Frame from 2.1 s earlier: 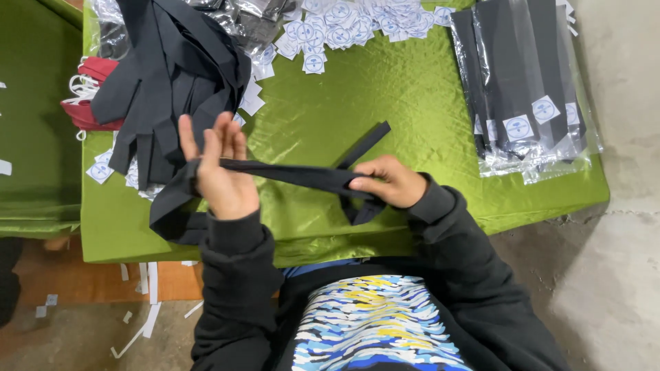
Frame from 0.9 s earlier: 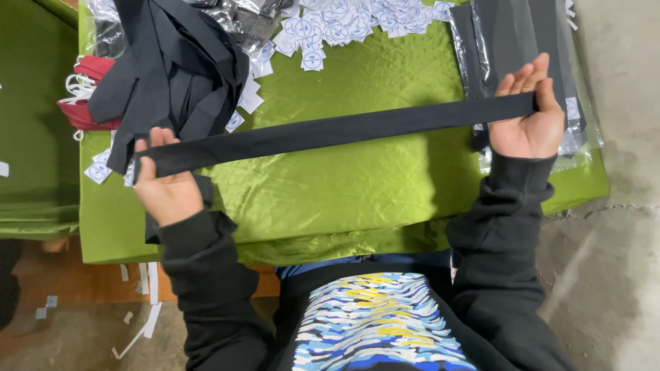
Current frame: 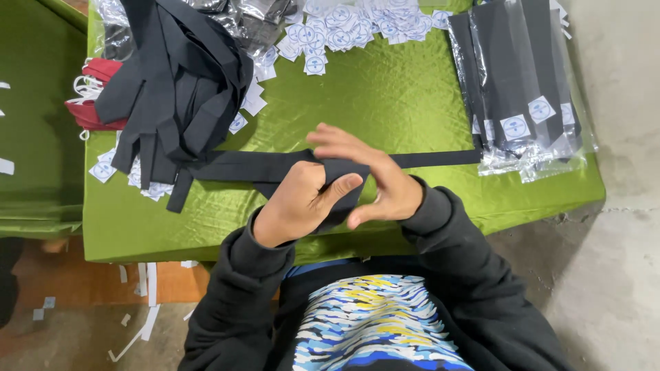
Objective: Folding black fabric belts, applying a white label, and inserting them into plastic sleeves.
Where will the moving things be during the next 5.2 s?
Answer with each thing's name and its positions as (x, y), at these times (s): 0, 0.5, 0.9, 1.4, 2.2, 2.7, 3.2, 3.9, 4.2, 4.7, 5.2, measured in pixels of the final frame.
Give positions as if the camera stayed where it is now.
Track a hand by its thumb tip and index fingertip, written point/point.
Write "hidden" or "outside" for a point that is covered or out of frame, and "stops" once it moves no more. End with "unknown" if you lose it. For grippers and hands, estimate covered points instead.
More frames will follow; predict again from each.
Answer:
black fabric tie: (258, 167) (323, 152) (328, 156) (329, 172) (446, 67) (350, 132) (367, 122) (375, 114) (344, 135) (348, 126) (373, 141)
left hand: (352, 172)/(340, 197) (335, 180)/(325, 145) (342, 172)/(337, 165) (350, 172)/(322, 163) (173, 163)/(169, 158) (345, 149)/(303, 162) (377, 136)/(379, 137) (240, 210)/(231, 220) (187, 223)/(187, 212) (302, 192)/(300, 143) (228, 197)/(226, 186)
right hand: (345, 223)/(318, 142) (345, 145)/(336, 144) (368, 173)/(370, 120) (331, 173)/(328, 162) (558, 20)/(533, 15) (372, 99)/(349, 94) (350, 115)/(339, 113) (536, 22)/(504, 25) (474, 50)/(491, 31) (322, 193)/(330, 187) (429, 120)/(443, 128)

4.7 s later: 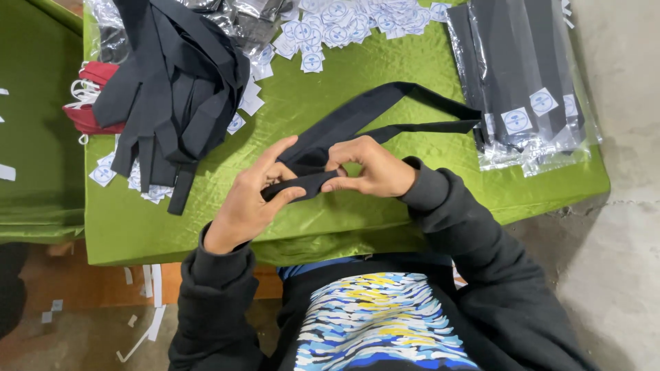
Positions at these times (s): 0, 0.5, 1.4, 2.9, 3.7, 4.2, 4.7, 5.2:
black fabric tie: (345, 122) (371, 136) (327, 113) (345, 154) (371, 112) (343, 115) (336, 142) (261, 125)
left hand: (300, 190)/(297, 141) (227, 196)/(225, 185) (8, 224)/(12, 232) (234, 191)/(229, 170) (362, 197)/(350, 158) (216, 202)/(209, 215) (325, 141)/(295, 88) (100, 0)/(101, 8)
right hand: (321, 190)/(329, 184) (428, 113)/(443, 121) unknown

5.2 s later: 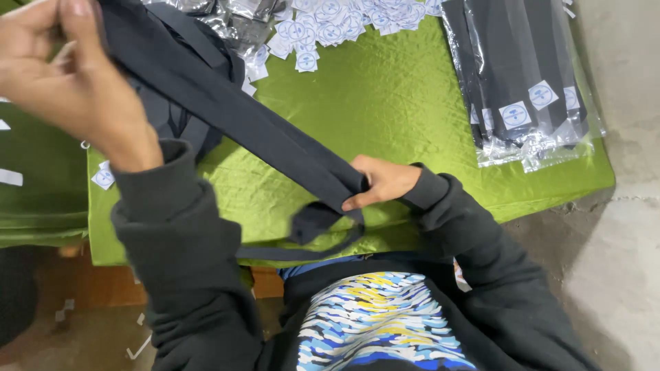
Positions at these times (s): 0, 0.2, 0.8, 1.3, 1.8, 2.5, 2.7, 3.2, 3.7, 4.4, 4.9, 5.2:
black fabric tie: (253, 126) (267, 124) (307, 150) (309, 148) (310, 152) (311, 155) (308, 156) (304, 158) (296, 158) stops
left hand: (85, 6)/(88, 14) (53, 137)/(58, 135) (169, 219)/(156, 210) (184, 218)/(175, 204) (175, 226)/(175, 209) (169, 224)/(161, 219) (178, 220)/(165, 217) (170, 228)/(150, 220) (204, 189)/(192, 183) (363, 126)/(362, 111) (363, 130)/(366, 114) (362, 144)/(365, 128)
right hand: (346, 205)/(339, 201) (414, 140)/(402, 129) (454, 61)/(449, 17) (479, 54)/(484, 35) (497, 63)/(516, 42) (424, 87)/(426, 79) (428, 83)/(433, 82) (427, 91)/(429, 86) (395, 122)/(390, 126) (403, 107)/(402, 103) (403, 99)/(407, 99) (401, 101)/(408, 102)

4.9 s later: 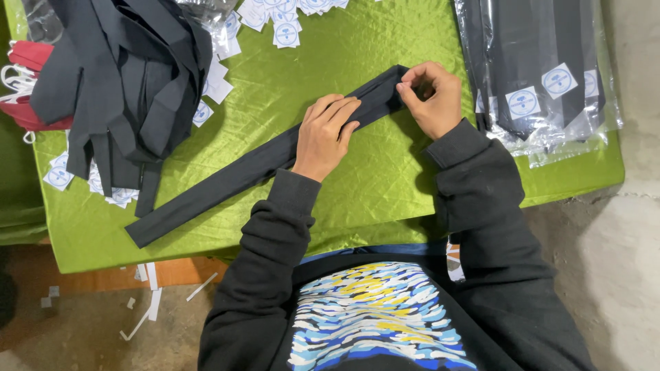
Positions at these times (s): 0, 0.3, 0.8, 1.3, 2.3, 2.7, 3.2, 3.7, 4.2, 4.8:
black fabric tie: (276, 155) (276, 155) (278, 153) (272, 157) (282, 153) (275, 159) (315, 151) (345, 117) (349, 110) (352, 110)
left hand: (355, 121)/(358, 103) (354, 138)/(357, 119) (356, 144)/(353, 124) (332, 164)/(316, 128) (149, 229)/(139, 230) (128, 229)/(117, 238) (219, 218)/(217, 166) (307, 180)/(299, 149) (326, 166)/(322, 136) (321, 167)/(322, 141)
right hand: (400, 83)/(405, 84) (398, 85)/(407, 88) (391, 98)/(406, 63) (364, 124)/(366, 85) (356, 142)/(356, 96) (351, 146)/(353, 93) (261, 188)/(259, 167) (391, 75)/(400, 68) (311, 134)/(300, 107) (312, 150)/(298, 124)

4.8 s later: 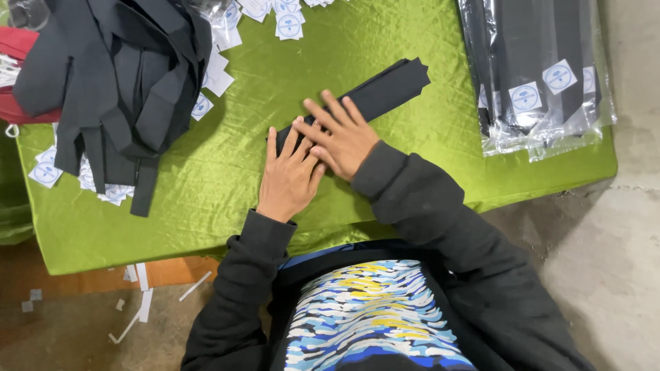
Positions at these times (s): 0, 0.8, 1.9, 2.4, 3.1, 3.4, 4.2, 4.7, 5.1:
black fabric tie: (356, 106) (347, 114) (340, 137) (351, 125) (348, 127) (350, 125) (364, 117) (381, 119) (344, 115)
left hand: (324, 164)/(326, 138) (280, 157)/(291, 144) (288, 191)/(280, 171) (332, 200)/(327, 165) (330, 201)/(327, 171) (329, 202)/(329, 170) (364, 105)/(354, 111) (366, 195)/(359, 167) (257, 175)/(244, 156)
right hand: (315, 147)/(300, 121) (327, 142)/(314, 125) (388, 72)/(412, 85) (324, 159)/(311, 131) (325, 158)/(307, 129) (394, 52)/(396, 22) (418, 35)/(412, 25) (383, 58)/(399, 17) (389, 60)/(420, 22)

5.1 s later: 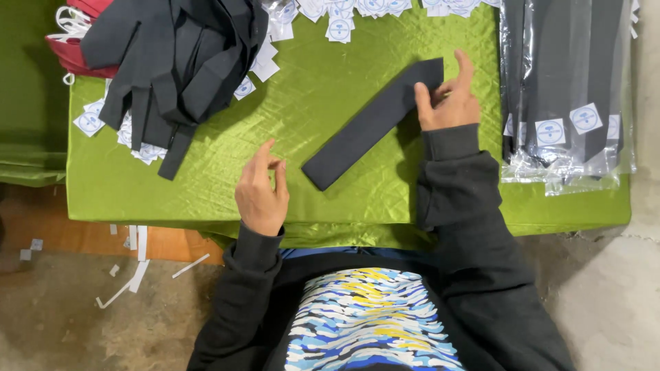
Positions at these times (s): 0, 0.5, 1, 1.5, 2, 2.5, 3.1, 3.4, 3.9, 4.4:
black fabric tie: (371, 124) (379, 123) (367, 137) (380, 127) (393, 132) (392, 124) stops
white label with blue logo: (339, 30) (339, 30) (339, 30) (339, 30) (339, 30) (339, 30) (336, 34) (367, 41) (386, 59) (391, 59)
left hand: (283, 162)/(275, 142) (373, 172)/(374, 134) (322, 194)/(314, 188) (383, 123)/(370, 99) (392, 182)/(382, 157) (331, 69)/(330, 57) (328, 24)/(323, 29) (353, 45)/(351, 29) (381, 62)/(381, 59) (375, 55)/(377, 58)
right hand: (423, 81)/(457, 52) (393, 102)/(389, 75) (416, 89)/(412, 66) (422, 80)/(429, 50) (396, 66)/(410, 36) (426, 39)/(440, 12) (440, 33)/(434, 27) (408, 36)/(406, 30) (394, 50)/(393, 42) (394, 50)/(401, 43)

